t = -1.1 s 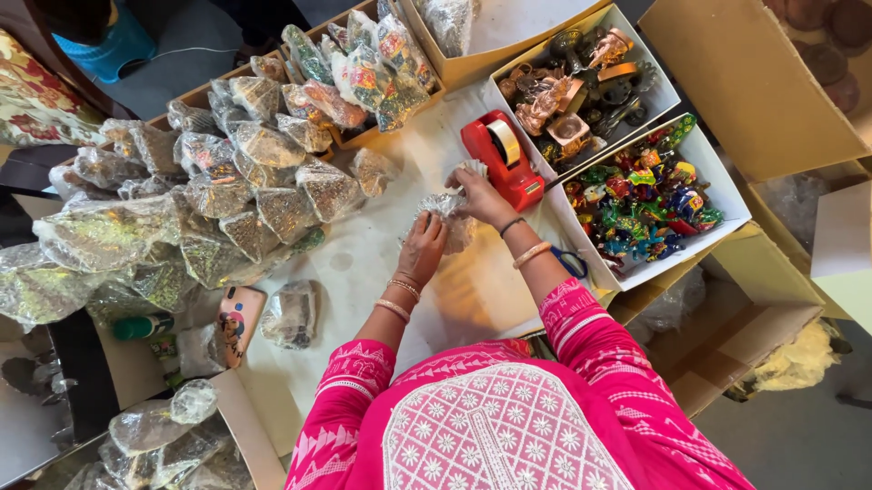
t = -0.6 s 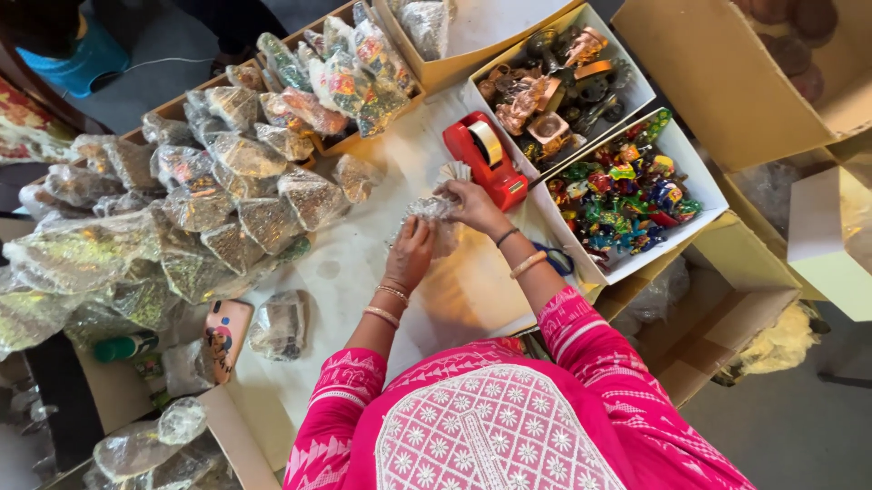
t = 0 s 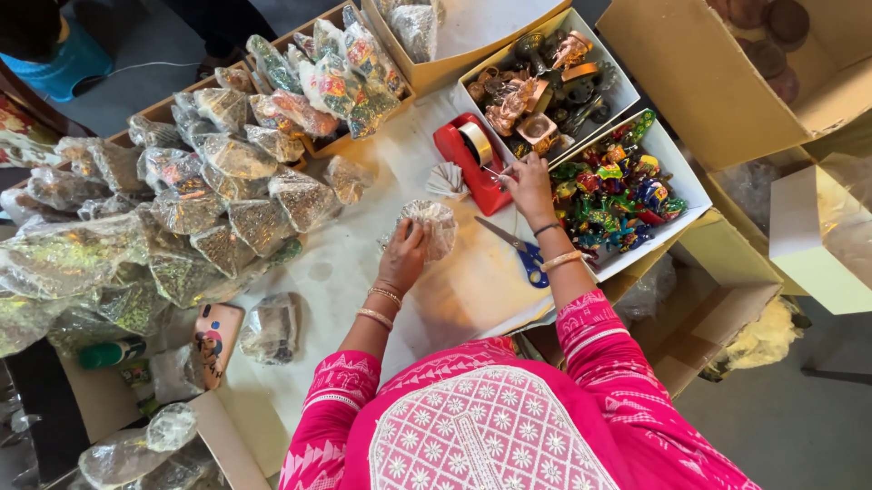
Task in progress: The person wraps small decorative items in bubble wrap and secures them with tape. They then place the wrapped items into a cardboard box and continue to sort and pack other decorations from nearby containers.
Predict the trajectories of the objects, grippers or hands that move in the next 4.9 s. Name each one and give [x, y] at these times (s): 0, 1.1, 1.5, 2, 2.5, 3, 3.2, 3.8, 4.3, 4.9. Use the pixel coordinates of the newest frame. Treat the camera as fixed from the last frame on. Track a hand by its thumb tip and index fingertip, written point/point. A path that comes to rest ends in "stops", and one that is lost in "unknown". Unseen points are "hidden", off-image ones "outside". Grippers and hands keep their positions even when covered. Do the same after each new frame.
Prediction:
right hand: [501, 179]/[507, 176] [512, 214]/[514, 217] [449, 215]/[454, 215] [422, 220]/[428, 213] [428, 219]/[438, 202] [435, 225]/[437, 209] [437, 227]/[436, 208] [427, 225]/[433, 206] [475, 187]/[477, 181] [503, 175]/[508, 173]

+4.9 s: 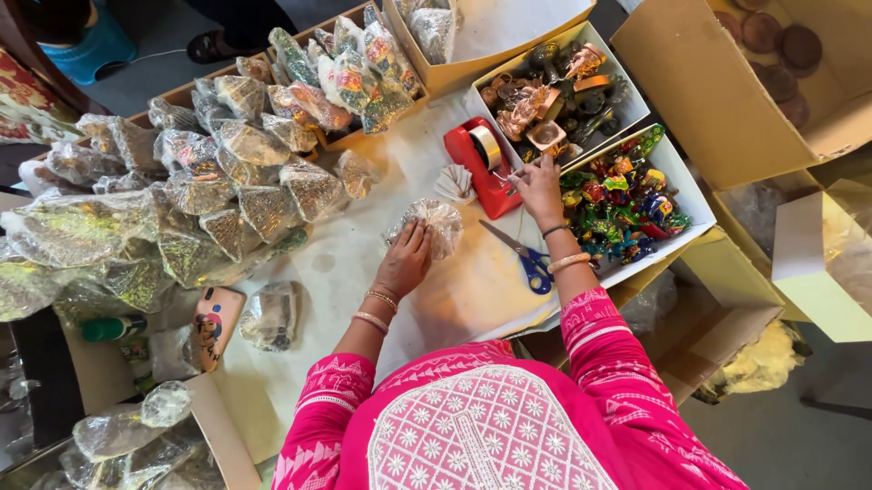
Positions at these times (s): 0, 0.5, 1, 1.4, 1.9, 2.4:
right hand: [514, 177]/[519, 175] [522, 195]/[529, 189] [521, 192]/[527, 191] [517, 197]/[520, 198] [454, 222]/[458, 220] [423, 224]/[430, 219]

